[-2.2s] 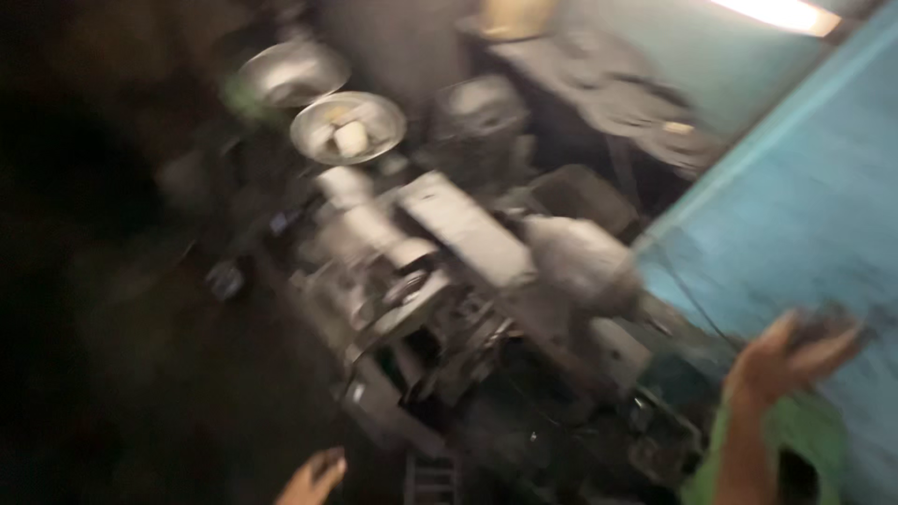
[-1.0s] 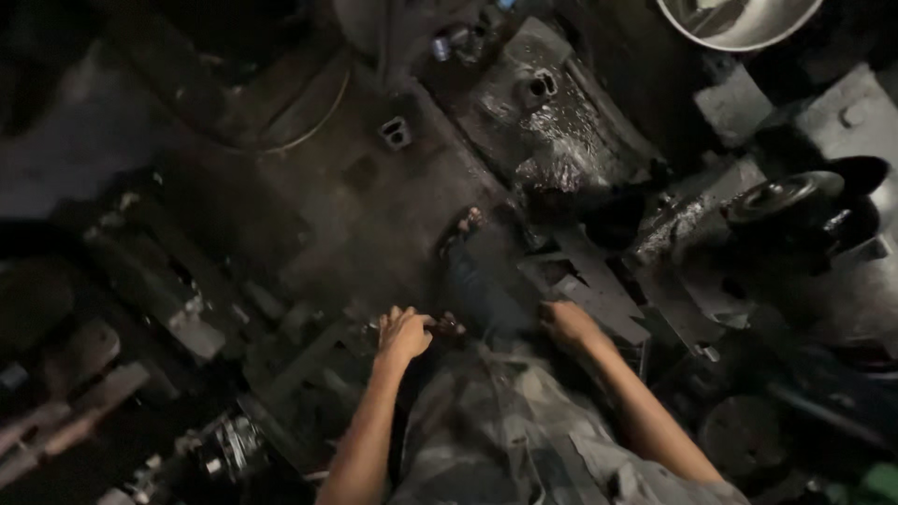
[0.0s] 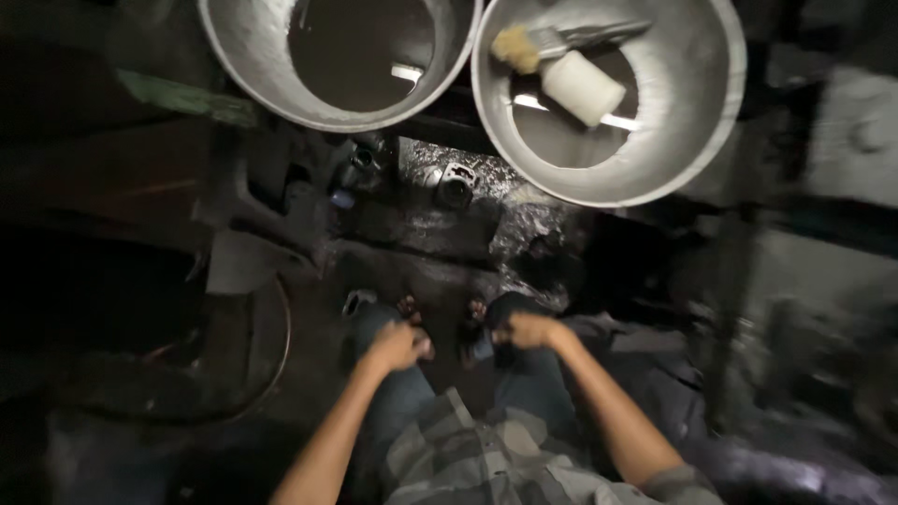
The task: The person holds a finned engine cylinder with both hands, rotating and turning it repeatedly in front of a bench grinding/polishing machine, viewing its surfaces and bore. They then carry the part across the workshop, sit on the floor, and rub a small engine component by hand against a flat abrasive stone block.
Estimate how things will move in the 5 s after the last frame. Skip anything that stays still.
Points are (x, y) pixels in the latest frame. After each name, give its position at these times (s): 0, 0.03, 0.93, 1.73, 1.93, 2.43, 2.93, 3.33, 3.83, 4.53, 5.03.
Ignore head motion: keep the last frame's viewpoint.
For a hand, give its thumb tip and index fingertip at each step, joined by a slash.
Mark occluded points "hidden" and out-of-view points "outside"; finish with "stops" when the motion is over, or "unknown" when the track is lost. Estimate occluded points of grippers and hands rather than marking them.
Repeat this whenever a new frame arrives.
metal engine cylinder block: (455, 187) (455, 187) (431, 195) (439, 193) (430, 162) (437, 194) (432, 199) (437, 197) (423, 183) (414, 183) (364, 180)
left hand: (431, 348)/(428, 352) (434, 322)/(431, 322) (436, 200)/(425, 177) (442, 197)/(438, 186) (434, 171)/(429, 158) (450, 196)/(443, 177) (447, 205)/(434, 174) (453, 209)/(439, 183) (416, 175)/(430, 171) (404, 185)/(419, 177) (349, 180)/(371, 164)
right hand: (506, 340)/(501, 338) (499, 315)/(493, 314) (431, 197)/(447, 178) (437, 191)/(438, 174) (430, 159)/(429, 144) (300, 159)/(273, 119) (277, 105)/(240, 81) (436, 175)/(443, 161) (454, 219)/(463, 193) (405, 231)/(405, 206) (453, 202)/(458, 181)

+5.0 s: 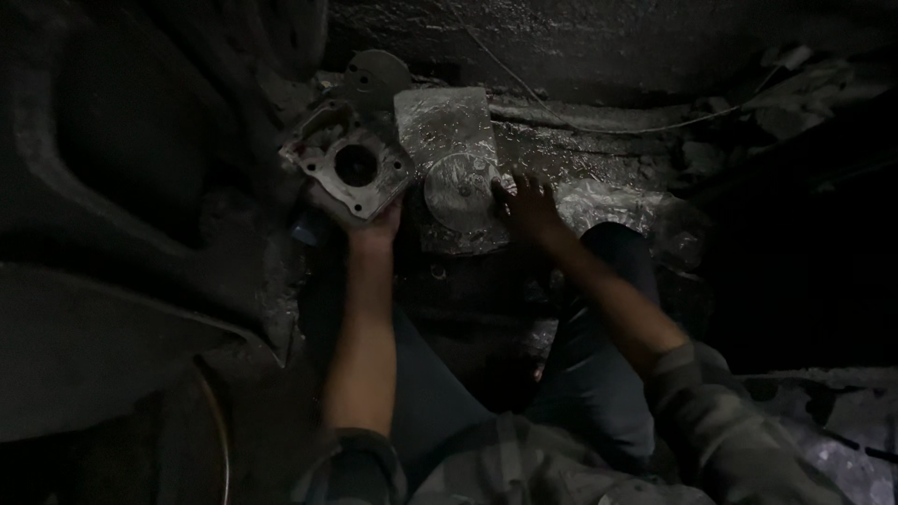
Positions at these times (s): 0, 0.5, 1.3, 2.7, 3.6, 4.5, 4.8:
metal engine cylinder block: (348, 160) (351, 170) (352, 170) (361, 177) (353, 165) (358, 170) (362, 169)
left hand: (319, 154)/(358, 131) (316, 158)/(357, 134) (325, 161)/(366, 139) (320, 178)/(362, 149) (304, 180)/(345, 146) (306, 186)/(348, 149) (309, 187)/(351, 151)
right hand: (489, 207)/(492, 175) (504, 191)/(487, 159) (467, 189)/(461, 171) (479, 180)/(482, 155) (486, 216)/(482, 179) (488, 222)/(476, 200) (496, 213)/(494, 173)

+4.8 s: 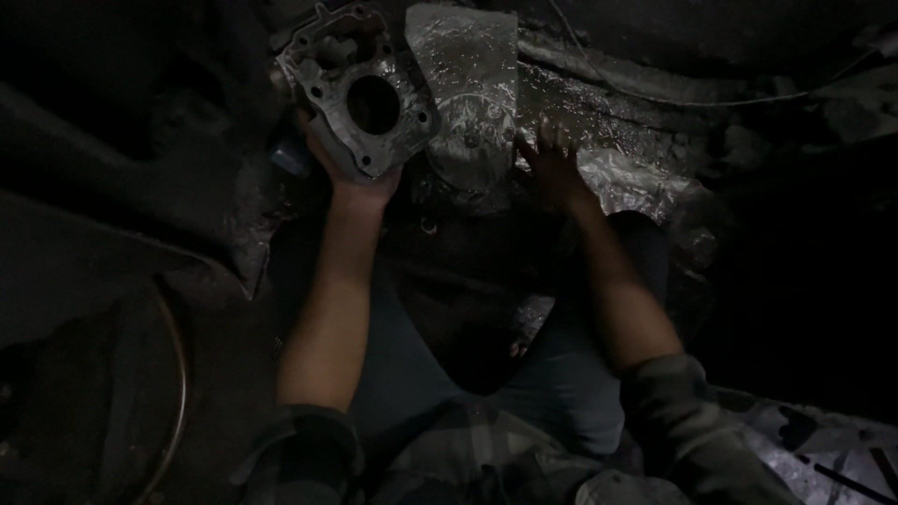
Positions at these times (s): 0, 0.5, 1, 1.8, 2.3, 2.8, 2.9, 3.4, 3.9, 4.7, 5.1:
metal engine cylinder block: (361, 93) (363, 89) (364, 91) hidden hidden hidden hidden hidden (355, 86) (368, 89) (465, 111)
right hand: (505, 169)/(512, 122) (514, 161)/(504, 130) (498, 152)/(503, 126) (507, 202)/(476, 160) (507, 229)/(496, 186) (517, 174)/(506, 118) (514, 174)/(499, 119) (522, 168)/(496, 113) (512, 153)/(491, 117) (472, 199)/(477, 154) (534, 141)/(547, 119)

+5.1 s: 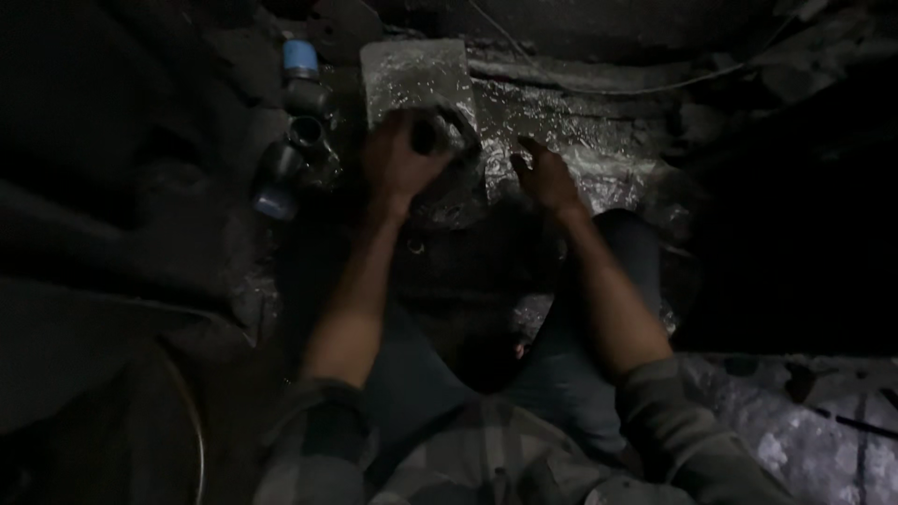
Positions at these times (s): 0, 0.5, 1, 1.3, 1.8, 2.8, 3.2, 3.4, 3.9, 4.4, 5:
metal engine cylinder block: (432, 136) (454, 135) (447, 124) (454, 201) (454, 186) (436, 106) (442, 133) (431, 153) (444, 190) (451, 198) (445, 128)
left hand: (457, 139)/(424, 102) (473, 147)/(456, 100) (459, 138)/(445, 107) (467, 182)/(460, 161) (459, 177)/(458, 147) (458, 145)/(447, 116) (451, 154)/(435, 113) (443, 164)/(434, 146) (447, 168)/(444, 149) (462, 191)/(454, 170) (457, 134)/(443, 111)
right hand: (504, 152)/(513, 129) (436, 107)/(439, 69) (436, 116)/(441, 90) (440, 169)/(447, 142) (444, 171)/(459, 123) (437, 119)/(458, 87) (439, 133)/(462, 102) (428, 152)/(447, 113) (431, 159)/(455, 121) (438, 176)/(459, 134) (437, 130)/(457, 87)

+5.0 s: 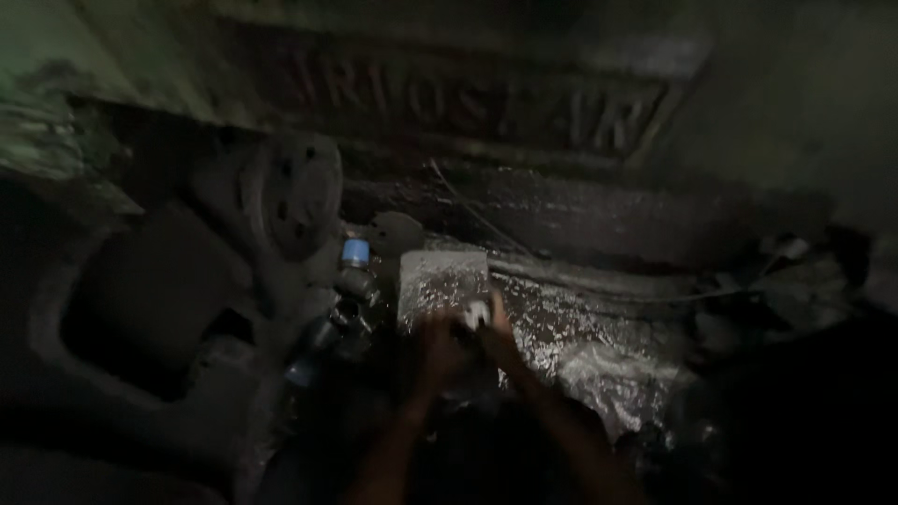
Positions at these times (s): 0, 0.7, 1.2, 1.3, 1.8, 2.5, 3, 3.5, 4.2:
metal engine cylinder block: (469, 323) (460, 386) (460, 396) (467, 347) (467, 321) (460, 388) (461, 393) (466, 368) (443, 333)
left hand: (478, 332)/(467, 311) (476, 391)/(462, 347) (466, 400)/(462, 378) (473, 358)/(461, 325) (476, 334)/(459, 311) (463, 388)/(462, 363) (470, 373)/(460, 353) (475, 362)/(465, 329) (458, 344)/(445, 332)
right hand: (462, 323)/(482, 287) (452, 356)/(475, 325) (453, 381)/(471, 349) (460, 344)/(478, 318) (462, 321)/(483, 295) (455, 362)/(477, 328) (457, 361)/(472, 324) (460, 351)/(479, 317) (445, 332)/(465, 296)

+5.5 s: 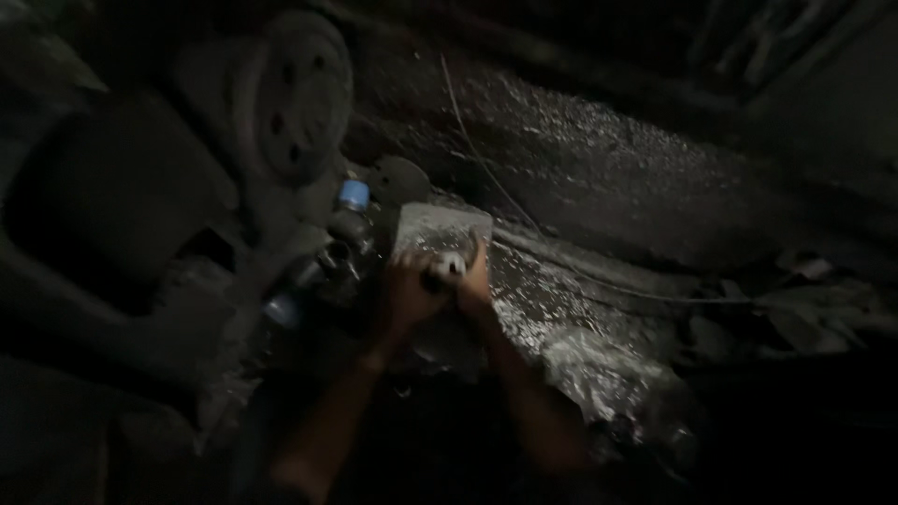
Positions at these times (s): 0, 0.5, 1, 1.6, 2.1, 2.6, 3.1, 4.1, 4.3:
metal engine cylinder block: (441, 274) (441, 285) (437, 319) (452, 340) (448, 321) (450, 292) (452, 268) (449, 266) (447, 331)
left hand: (456, 294)/(443, 268) (455, 302)/(442, 274) (454, 315)/(442, 291) (461, 338)/(451, 308) (462, 328)/(456, 301) (462, 308)/(448, 290) (464, 287)/(449, 271) (463, 286)/(444, 266) (460, 324)/(443, 319)
right hand: (437, 279)/(475, 237) (443, 282)/(468, 247) (444, 302)/(471, 263) (450, 308)/(473, 272) (442, 307)/(466, 275) (444, 289)/(472, 258) (448, 267)/(475, 242) (450, 269)/(472, 244) (446, 310)/(470, 279)

